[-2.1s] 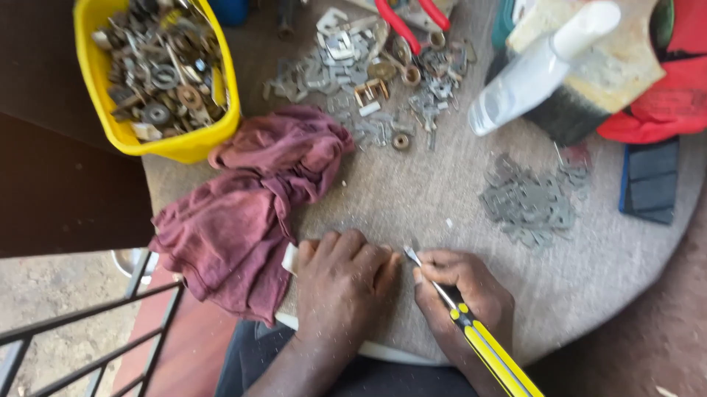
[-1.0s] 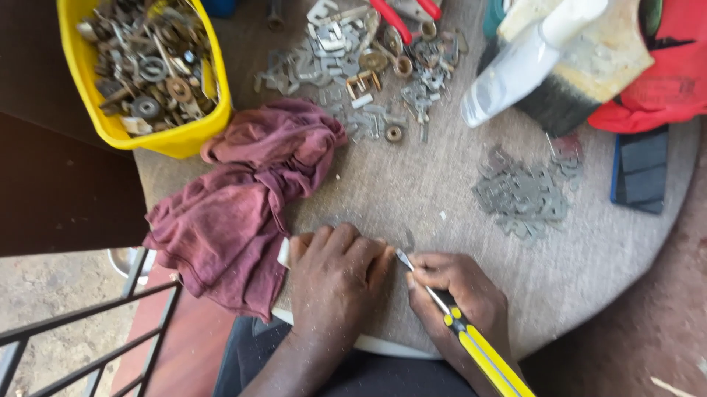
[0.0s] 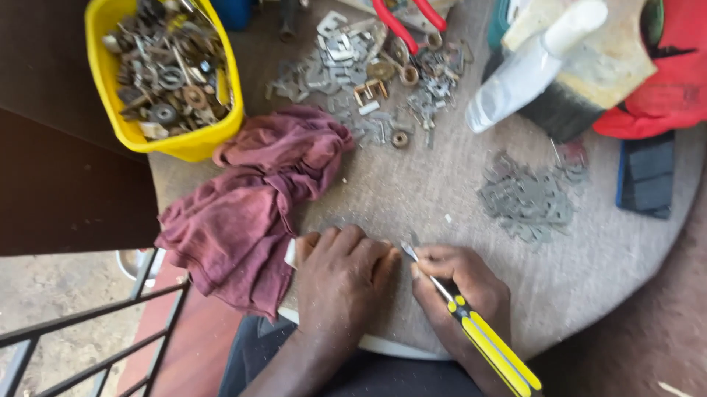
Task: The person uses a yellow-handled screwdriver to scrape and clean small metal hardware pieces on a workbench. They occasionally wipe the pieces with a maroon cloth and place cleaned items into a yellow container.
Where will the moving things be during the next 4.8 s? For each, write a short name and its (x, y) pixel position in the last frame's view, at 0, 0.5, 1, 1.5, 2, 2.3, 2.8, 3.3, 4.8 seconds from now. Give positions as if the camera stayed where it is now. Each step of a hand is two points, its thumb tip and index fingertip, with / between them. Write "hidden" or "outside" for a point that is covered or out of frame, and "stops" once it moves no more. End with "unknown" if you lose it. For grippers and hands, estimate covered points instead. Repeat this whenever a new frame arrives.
yellow-handled screwdriver: (472, 323) (484, 326) (518, 324) (541, 337) (510, 323) (497, 318) (493, 307) (489, 306) (510, 315)
left hand: (399, 246)/(382, 260) (396, 243)/(379, 257) (394, 246)/(383, 255) (388, 249)/(385, 256) (404, 248)/(393, 234) (406, 250)/(398, 247) (406, 246)/(398, 250) (405, 243)/(397, 245) (403, 244)/(392, 249)
right hand: (414, 271)/(420, 270) (425, 272)/(430, 273) (453, 269)/(459, 271) (475, 272)/(491, 277) (441, 272)/(450, 271) (435, 270)/(441, 269) (436, 259)/(440, 257) (434, 260)/(437, 256) (442, 274)/(446, 274)

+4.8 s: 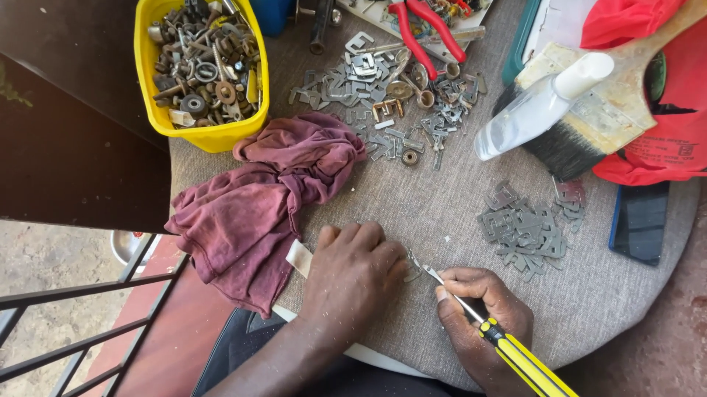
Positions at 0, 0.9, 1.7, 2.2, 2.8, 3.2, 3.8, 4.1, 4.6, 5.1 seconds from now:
yellow-handled screwdriver: (500, 340) (486, 338) (481, 332) (482, 325) (479, 330) (473, 325) (477, 316) (473, 315) (476, 313) (477, 320)
small flat gray metal plate: (411, 268) (413, 258) (411, 254) (411, 253) (411, 253) (408, 250) (413, 253) stops
left hand: (404, 259)/(393, 262) (415, 270)/(405, 253) (412, 267)/(403, 251) stops
right hand: (439, 293)/(443, 293) (435, 291)/(439, 292) (429, 288)/(433, 286) (429, 282)/(434, 280) (426, 285)/(429, 284) (422, 279)/(426, 276) (424, 270)/(428, 268) (422, 269)/(425, 267) (423, 267)/(425, 264) (424, 274)/(426, 273)

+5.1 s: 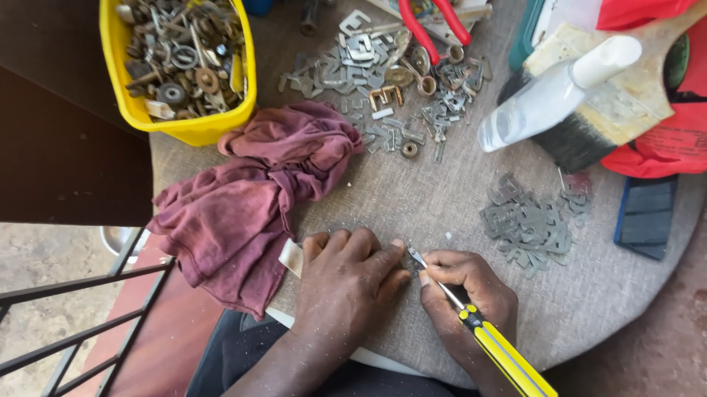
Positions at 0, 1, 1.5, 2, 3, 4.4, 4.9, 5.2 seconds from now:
yellow-handled screwdriver: (481, 328) (475, 322) (481, 354) (485, 345) (486, 356) (474, 341) (501, 348) (487, 349)
right hand: (425, 277)/(427, 277) (421, 272)/(426, 269) (428, 296)/(432, 296) (428, 289)/(434, 290) (431, 298)/(434, 300) (419, 292)/(421, 288) (440, 293)/(445, 299) (429, 295)/(434, 297)

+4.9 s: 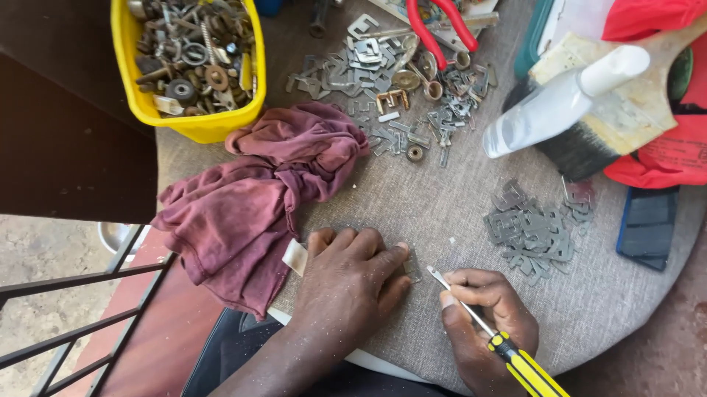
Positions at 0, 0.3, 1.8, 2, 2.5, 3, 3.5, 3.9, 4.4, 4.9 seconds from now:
yellow-handled screwdriver: (506, 351) (492, 352) (509, 357) (484, 363) (479, 344) (471, 346) (476, 356) (478, 345) (491, 348) (497, 346)
left hand: (410, 275)/(407, 254) (415, 282)/(401, 247) (406, 268)/(392, 270) (409, 269)/(390, 280) (412, 267)/(388, 281) (411, 265)/(391, 272) stops
right hand: (445, 294)/(451, 301) (434, 296)/(438, 299) (447, 298)/(454, 300) (431, 301)/(434, 304) (427, 286)/(429, 287) (423, 289)/(427, 291) (427, 296)/(431, 297) (430, 282)/(434, 283) (439, 292)/(441, 295) (444, 292)/(445, 293)

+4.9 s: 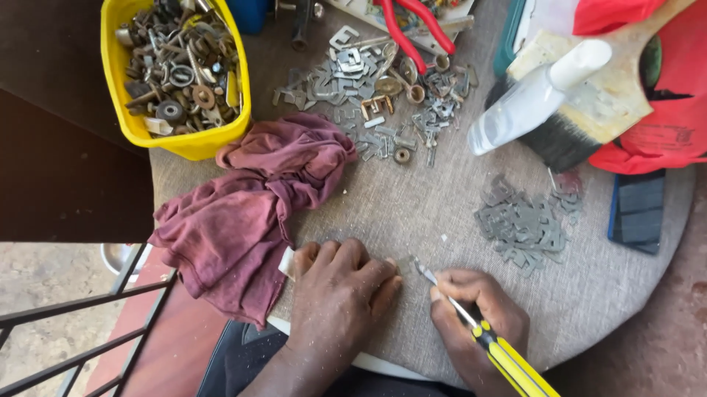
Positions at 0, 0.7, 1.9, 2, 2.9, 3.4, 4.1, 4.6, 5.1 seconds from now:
yellow-handled screwdriver: (490, 342) (485, 339) (485, 331) (485, 341) (484, 336) (486, 349) (490, 341) (486, 324) (542, 377)
small flat gray metal plate: (407, 264) (407, 263) (412, 263) (408, 263) (410, 263) (409, 264) (410, 263) (413, 259) (419, 270)
left hand: (402, 276)/(388, 277) (401, 274)/(388, 273) (401, 274)/(387, 273) (401, 275)/(389, 274) (403, 275)/(390, 272) (402, 276)/(389, 275) (403, 274)/(392, 271) (406, 274)/(392, 271) (402, 276)/(429, 274)
right hand: (436, 292)/(437, 292) (432, 289)/(434, 286) (428, 278)/(432, 278) (431, 291)/(434, 288) (434, 285)/(438, 284) (432, 296)/(437, 294) (433, 288)/(437, 286) (430, 271)/(434, 269) (480, 310)/(489, 312)

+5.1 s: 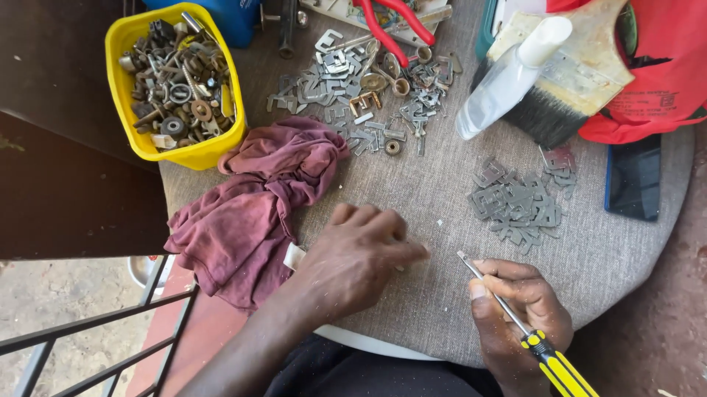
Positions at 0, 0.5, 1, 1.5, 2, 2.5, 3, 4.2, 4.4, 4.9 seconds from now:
yellow-handled screwdriver: (538, 347) (531, 339) (499, 334) (479, 334) (477, 327) (473, 329) (495, 328) (536, 290) (531, 283) (510, 291)
small flat gray metal plate: (415, 256) (400, 262) (409, 260) (408, 256) (407, 254) (408, 255) (406, 252) (417, 237) (416, 226) (408, 249)
left hand: (399, 263)/(425, 258) (392, 239)/(378, 241) (407, 261)/(394, 276) (402, 258)/(387, 271) (400, 257)/(384, 269) (402, 260)/(385, 271) (388, 259)/(391, 260) (414, 247)/(410, 242) (417, 244)/(416, 228) (323, 208)/(287, 198)
right hand: (475, 288)/(484, 290) (462, 287)/(470, 288) (434, 286)/(440, 286) (428, 282)/(433, 283) (425, 279)/(430, 278) (420, 280)/(430, 281) (441, 274)/(444, 272) (472, 263)/(471, 257) (469, 260)/(470, 257) (449, 259)/(455, 249)

